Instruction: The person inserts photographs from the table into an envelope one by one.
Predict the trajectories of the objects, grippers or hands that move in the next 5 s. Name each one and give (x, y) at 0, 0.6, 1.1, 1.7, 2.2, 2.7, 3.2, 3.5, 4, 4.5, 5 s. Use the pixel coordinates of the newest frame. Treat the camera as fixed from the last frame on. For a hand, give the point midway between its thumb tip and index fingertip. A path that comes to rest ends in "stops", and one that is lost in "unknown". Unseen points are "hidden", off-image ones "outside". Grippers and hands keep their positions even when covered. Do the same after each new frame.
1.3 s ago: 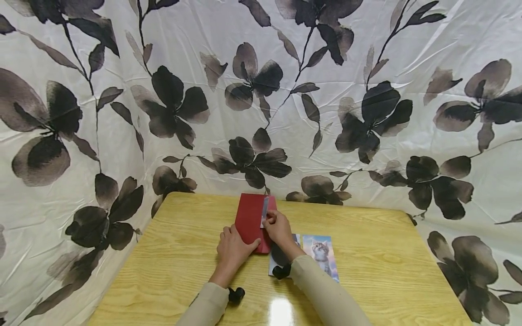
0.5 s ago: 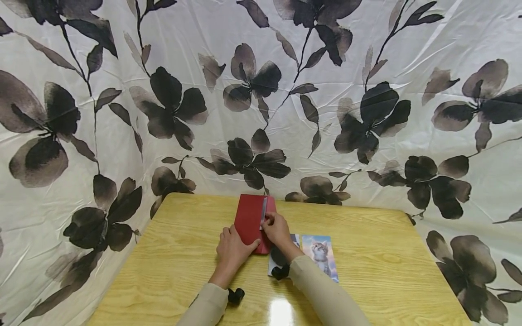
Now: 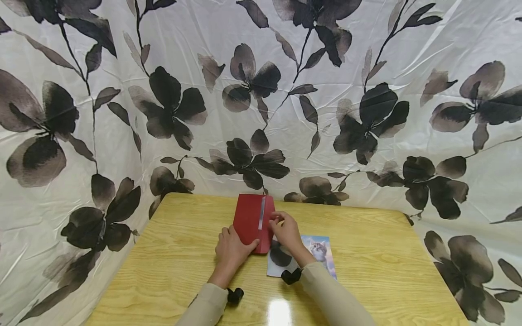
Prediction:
pastel kitten photograph: (319, 254) (319, 254) (319, 254) (319, 254) (319, 254) (317, 258) (316, 258) (316, 259) (317, 256) (316, 241) (307, 229)
right hand: (263, 216) (284, 223) (305, 234) (317, 252) (319, 261) (319, 267) (318, 266) (321, 264) (324, 258) (322, 248) (313, 237)

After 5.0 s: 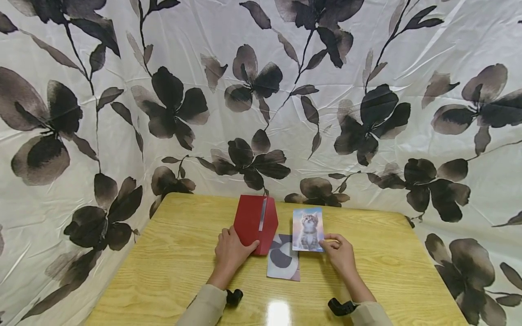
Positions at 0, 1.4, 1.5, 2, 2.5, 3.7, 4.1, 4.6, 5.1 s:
pastel kitten photograph: (308, 230) (277, 218) (276, 218) (272, 217) (271, 217) (268, 217) (266, 217) stops
right hand: (313, 238) (281, 226) (280, 226) (275, 225) (273, 222) (265, 222) (261, 223) (257, 222) (254, 221)

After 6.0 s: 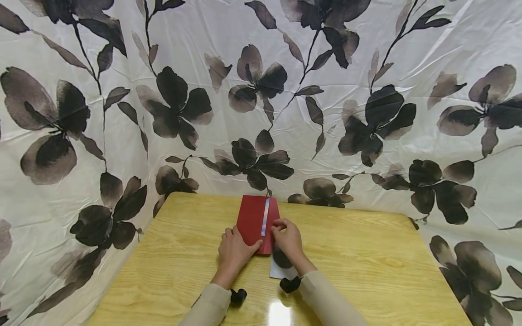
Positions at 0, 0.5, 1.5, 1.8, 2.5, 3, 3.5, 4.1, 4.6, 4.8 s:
gray and white patterned photograph: (283, 258) (283, 258) (283, 258) (287, 260) (287, 259) (285, 259) (285, 260) (296, 244) (300, 226) (294, 223)
right hand: (265, 224) (279, 234) (290, 256) (289, 263) (288, 266) (288, 265) (288, 262) (299, 249) (303, 234) (297, 231)

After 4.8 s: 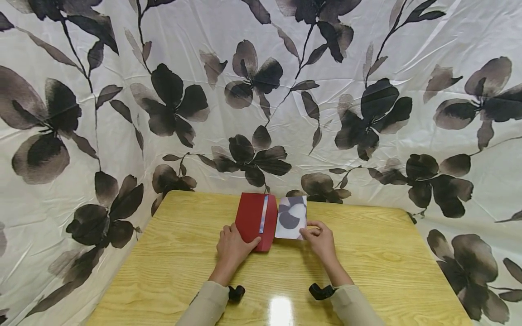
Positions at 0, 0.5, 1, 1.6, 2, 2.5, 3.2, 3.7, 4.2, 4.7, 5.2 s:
gray and white patterned photograph: (291, 217) (280, 214) (277, 215) (275, 214) (273, 214) (271, 214) (268, 214) (266, 214) stops
right hand: (295, 227) (284, 223) (280, 223) (279, 222) (275, 222) (270, 219) (263, 219) (260, 219) (257, 218) stops

